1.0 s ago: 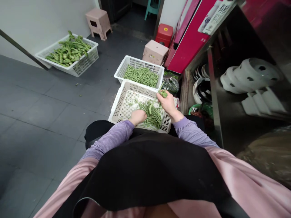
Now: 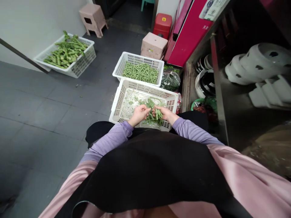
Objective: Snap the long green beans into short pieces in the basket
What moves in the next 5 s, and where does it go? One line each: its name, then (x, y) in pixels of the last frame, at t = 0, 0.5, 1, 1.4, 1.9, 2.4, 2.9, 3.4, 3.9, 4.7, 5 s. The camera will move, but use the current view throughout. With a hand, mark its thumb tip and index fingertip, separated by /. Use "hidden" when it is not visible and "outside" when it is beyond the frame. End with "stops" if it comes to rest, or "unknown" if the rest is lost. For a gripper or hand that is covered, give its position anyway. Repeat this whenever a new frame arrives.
long green bean: hidden hidden hidden hidden (151, 96) (143, 103) (149, 97) (144, 106) (145, 113) (139, 109) (141, 112)
left hand: (151, 108)/(147, 112) (144, 122)/(143, 121) (144, 116)/(144, 115) (145, 121)/(146, 120) (149, 108)/(148, 109) (141, 94)/(139, 97) (139, 96)/(139, 99) (143, 99)/(140, 103) (144, 100)/(139, 104) (142, 96)/(139, 103) (134, 91)/(135, 100)
right hand: (152, 105)/(154, 107) (150, 109)/(152, 109) (153, 87)/(153, 86) (160, 103)/(158, 101) (154, 99)/(155, 100) (148, 107)/(149, 110) (159, 93)/(160, 100) (149, 105)/(149, 108) (154, 98)/(157, 104) (143, 103)/(148, 108) (145, 110)/(149, 113)

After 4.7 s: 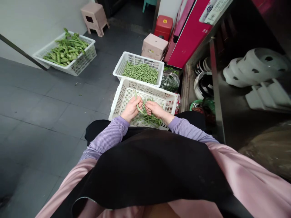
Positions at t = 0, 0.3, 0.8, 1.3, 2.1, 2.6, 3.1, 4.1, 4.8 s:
long green bean: (140, 108) (141, 111) (143, 110) (142, 112) (150, 110) hidden hidden hidden hidden
small bunch of long green beans: hidden hidden hidden hidden hidden hidden hidden (149, 113) (140, 107)
left hand: (143, 96)/(140, 103) (135, 90)/(136, 100) (136, 92)/(137, 101) (140, 95)/(142, 104) (150, 107)/(147, 110) (145, 118)/(145, 120) (144, 118)/(145, 117) (151, 100)/(155, 104) (144, 94)/(143, 98)
right hand: (143, 102)/(149, 108) (146, 109)/(149, 113) (149, 107)/(152, 112) (141, 110)/(144, 115) (148, 108)/(151, 110) (146, 111)/(149, 114) unknown

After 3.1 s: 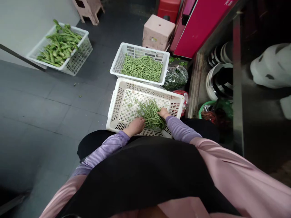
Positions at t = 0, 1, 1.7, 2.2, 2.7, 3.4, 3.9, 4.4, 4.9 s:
small bunch of long green beans: hidden (150, 123) (139, 119) (139, 121) (140, 124) (139, 111) (144, 116) (137, 120) (135, 109)
left hand: (145, 125)/(145, 123) (151, 107)/(156, 112) (143, 104)/(141, 108) (146, 110)/(144, 114) (148, 111)/(144, 114) (144, 112)/(140, 114) (153, 124)/(146, 124) (133, 98)/(137, 104) (140, 103)/(137, 111)

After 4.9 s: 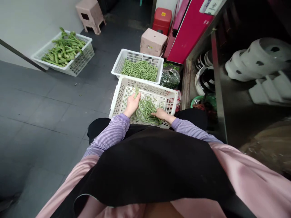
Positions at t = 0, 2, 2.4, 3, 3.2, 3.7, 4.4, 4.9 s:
small bunch of long green beans: (137, 97) (137, 98) (137, 106) (145, 101) (144, 99) (143, 102) (156, 111) (147, 105)
left hand: (141, 92)/(139, 99) (144, 102)/(142, 101) (134, 91)/(135, 93) (148, 102)/(145, 105) (149, 100)/(146, 104) (142, 95)/(139, 98) (157, 110)/(154, 112) (145, 99)/(142, 101)
right hand: (149, 114)/(155, 114) (156, 88)/(158, 89) (143, 107)/(147, 108) (158, 98)/(161, 103) (161, 100)/(164, 101) (148, 103)/(152, 109) (155, 102)/(157, 106) (149, 107)/(150, 109)

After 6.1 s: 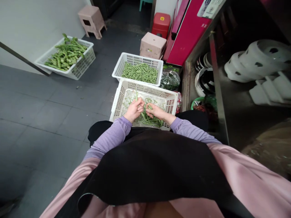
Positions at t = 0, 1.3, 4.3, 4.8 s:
long green bean: hidden hidden (139, 96) (145, 105)
right hand: (144, 110)/(147, 108) (143, 112)/(144, 113) (148, 103)/(152, 104) (149, 114)/(152, 114)

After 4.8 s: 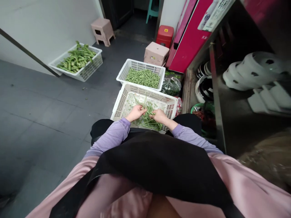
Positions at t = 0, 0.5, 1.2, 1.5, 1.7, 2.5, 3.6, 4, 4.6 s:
long green bean: (145, 107) (143, 103) (136, 104) (135, 102) (144, 104) (139, 99) (136, 112) (143, 113) (157, 110)

